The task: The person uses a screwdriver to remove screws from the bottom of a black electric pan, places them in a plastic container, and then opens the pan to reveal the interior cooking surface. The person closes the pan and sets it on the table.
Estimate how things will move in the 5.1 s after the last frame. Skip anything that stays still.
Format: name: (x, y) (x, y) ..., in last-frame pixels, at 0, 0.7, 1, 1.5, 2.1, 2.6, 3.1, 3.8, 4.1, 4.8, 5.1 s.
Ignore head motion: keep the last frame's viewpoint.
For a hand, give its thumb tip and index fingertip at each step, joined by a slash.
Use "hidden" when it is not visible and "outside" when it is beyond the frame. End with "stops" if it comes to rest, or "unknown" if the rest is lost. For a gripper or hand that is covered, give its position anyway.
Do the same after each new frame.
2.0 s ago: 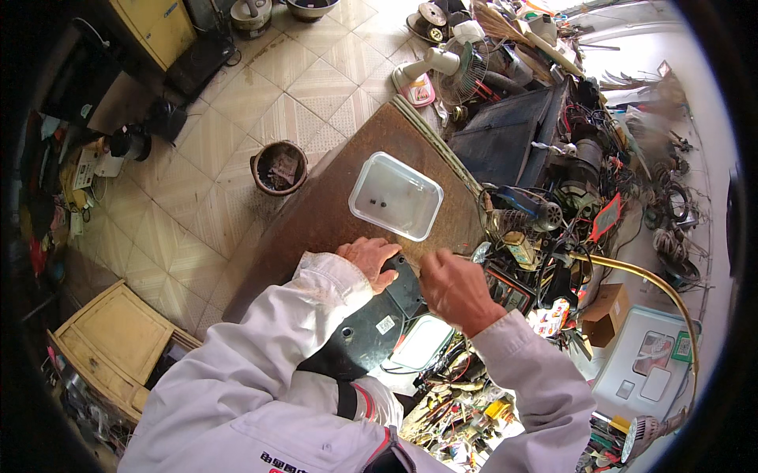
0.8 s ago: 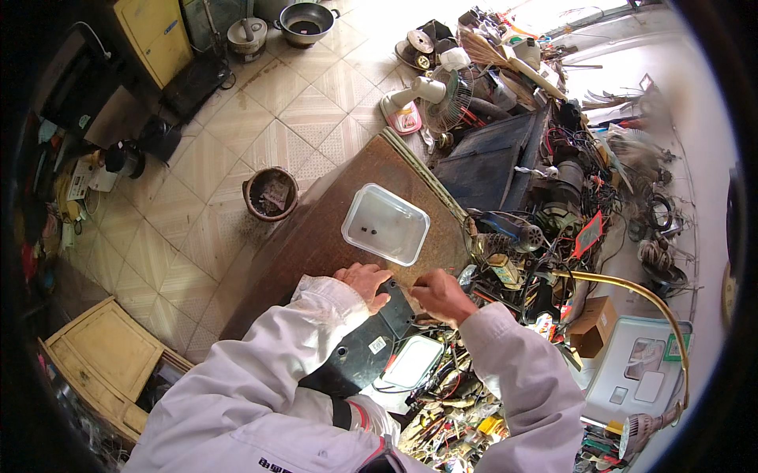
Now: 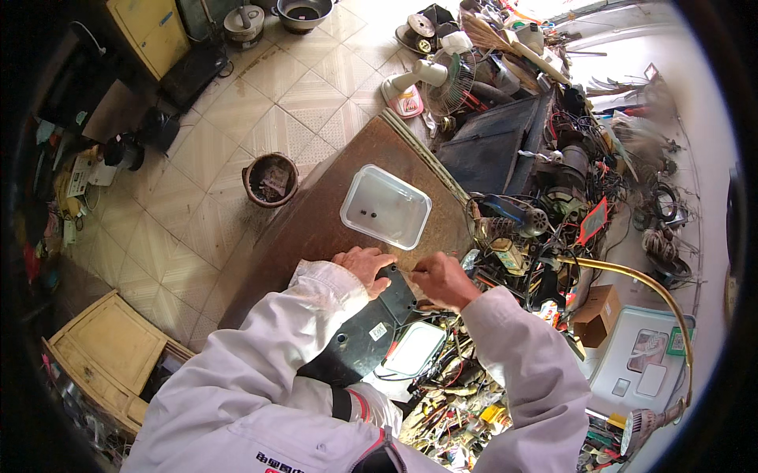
black-handled screwdriver: (409, 273) (404, 273) (404, 274) (409, 271) (401, 272) (409, 270) (404, 272) (410, 269) (416, 289) (393, 292) (393, 292)
right hand: (415, 277)/(418, 275) (412, 286)/(420, 279) (412, 286)/(420, 283) (409, 278)/(420, 280) (408, 292)/(417, 279) (411, 279)/(422, 274) (414, 280)/(417, 271) (411, 267)/(424, 271) (412, 294)/(423, 289) (398, 308)/(399, 298) (398, 306)/(400, 298)

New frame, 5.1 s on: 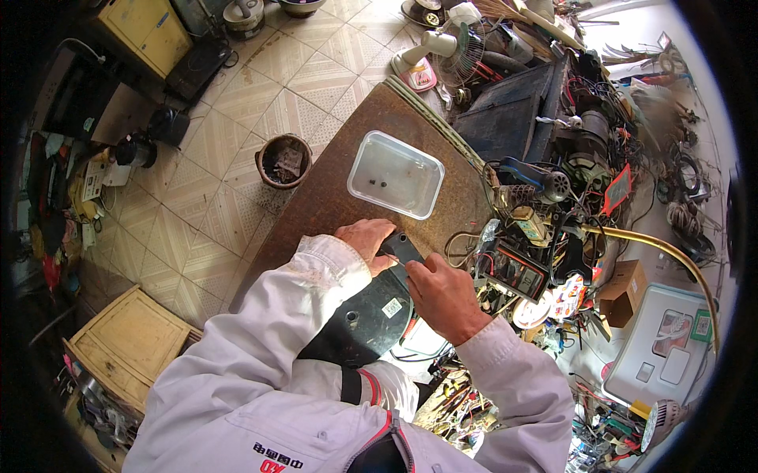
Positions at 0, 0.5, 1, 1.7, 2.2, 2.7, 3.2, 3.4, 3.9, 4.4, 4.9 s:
right hand: (411, 282)/(413, 272) (416, 276)/(416, 268) (409, 271)/(413, 265) (407, 274)/(408, 263) (404, 270)/(411, 263) (403, 271)/(415, 267) (402, 272)/(405, 266) (408, 274)/(414, 269) (401, 265)/(413, 262) (399, 267)/(415, 269) (404, 276)/(412, 264)

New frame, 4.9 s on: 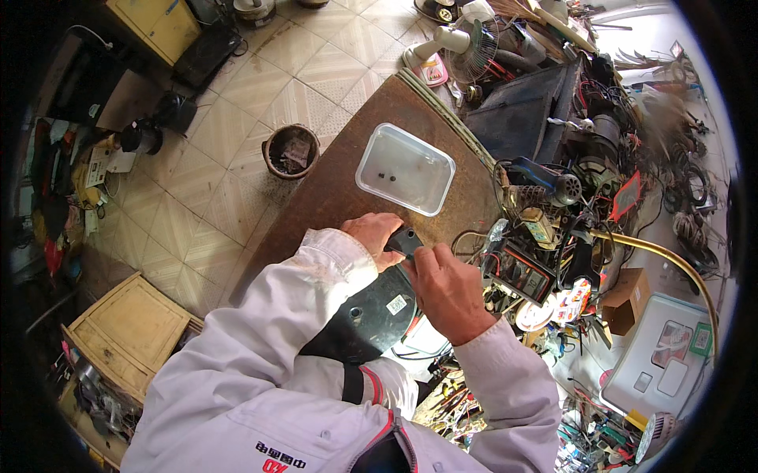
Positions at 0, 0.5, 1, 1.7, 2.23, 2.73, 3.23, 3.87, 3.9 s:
black-handled screwdriver: (410, 259) (408, 267) (412, 262) (407, 269) (409, 259) (417, 253) (420, 261) (447, 252) (447, 253)
right hand: (412, 273)/(421, 261) (404, 270)/(416, 258) (409, 274)/(420, 258) (400, 264)/(420, 264) (410, 263)/(422, 263) (409, 254)/(428, 261) (415, 259)/(432, 264) (437, 252)/(450, 253) (438, 252)/(450, 253)

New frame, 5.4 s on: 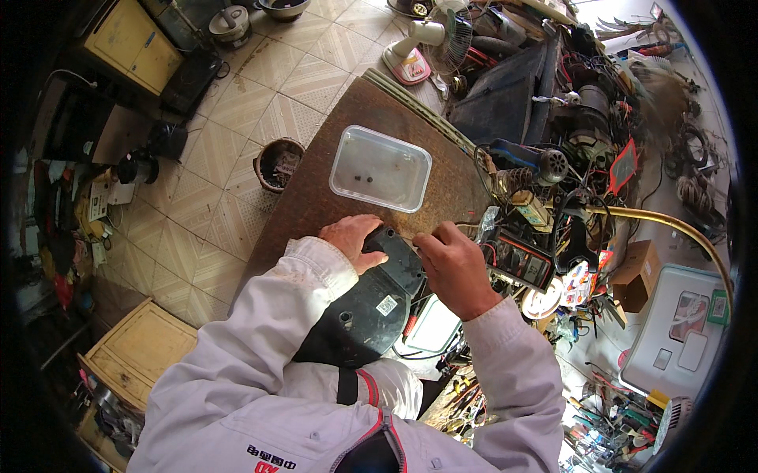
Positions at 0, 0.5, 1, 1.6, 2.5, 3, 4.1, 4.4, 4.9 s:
black round electric pan: (355, 307) (355, 306) (342, 300) stops
black-handled screwdriver: (420, 245) (415, 242) (425, 344) (393, 343) (392, 338) stops
left hand: (380, 257)/(375, 221) (382, 257)/(378, 222) (362, 183)/(360, 170) (374, 212)/(382, 205) (372, 228)/(374, 220) (377, 241)/(378, 231) (363, 177)/(365, 169) (403, 251)/(408, 249) (401, 247)/(403, 238)
right hand: (421, 252)/(420, 245) (417, 248)/(423, 242) (422, 350)/(427, 337) (388, 346)/(395, 337) (385, 342)/(393, 332) stops

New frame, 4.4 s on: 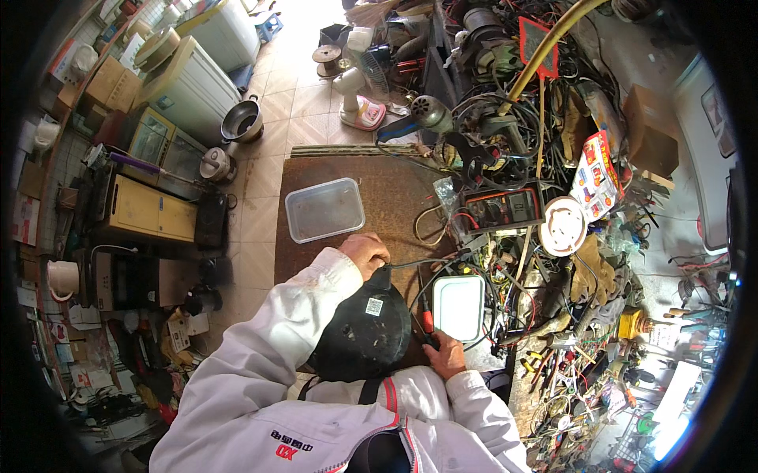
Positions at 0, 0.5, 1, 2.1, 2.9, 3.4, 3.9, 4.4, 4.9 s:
black-handled screwdriver: (431, 339) (431, 341) (431, 342) hidden hidden hidden hidden (453, 309) (453, 309)
pale green container lid: (458, 307) (458, 307) (458, 307) (458, 307) (458, 307) (463, 303) (457, 299) (532, 287) (530, 289)
left hand: (380, 261)/(385, 256) (381, 258)/(381, 250) (384, 256)/(383, 248) (286, 306)/(278, 298) (313, 328)/(307, 316) (303, 323)/(303, 311) stops

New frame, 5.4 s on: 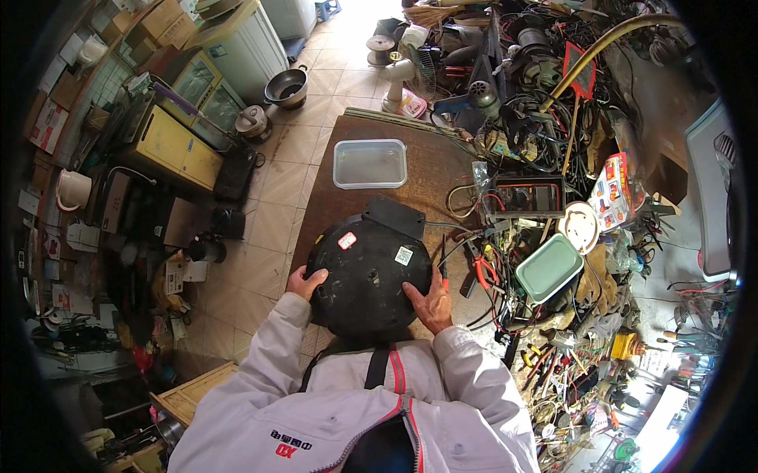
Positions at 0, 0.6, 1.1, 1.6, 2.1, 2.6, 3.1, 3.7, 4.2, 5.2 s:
black round electric pan: (370, 274) (351, 273) (348, 244) (368, 273) (360, 274) (352, 278) (357, 279) (368, 270) (387, 251) (400, 262)
left hand: (323, 272)/(319, 269) (303, 270)/(298, 263) (333, 285)/(301, 241) (390, 331)/(381, 298) (383, 341)/(397, 317) (313, 293)/(297, 274) (313, 324)/(308, 327) (304, 311)/(313, 306) (296, 263)/(295, 257) (328, 305)/(336, 304)
right hand: (403, 286)/(433, 266) (385, 291)/(414, 268) (369, 264)/(369, 253) (425, 275)/(400, 267) (421, 285)/(405, 286) (413, 317)/(421, 311) (457, 321)/(465, 314) (385, 324)/(379, 290) (491, 211)/(499, 190) (437, 380)/(444, 373)

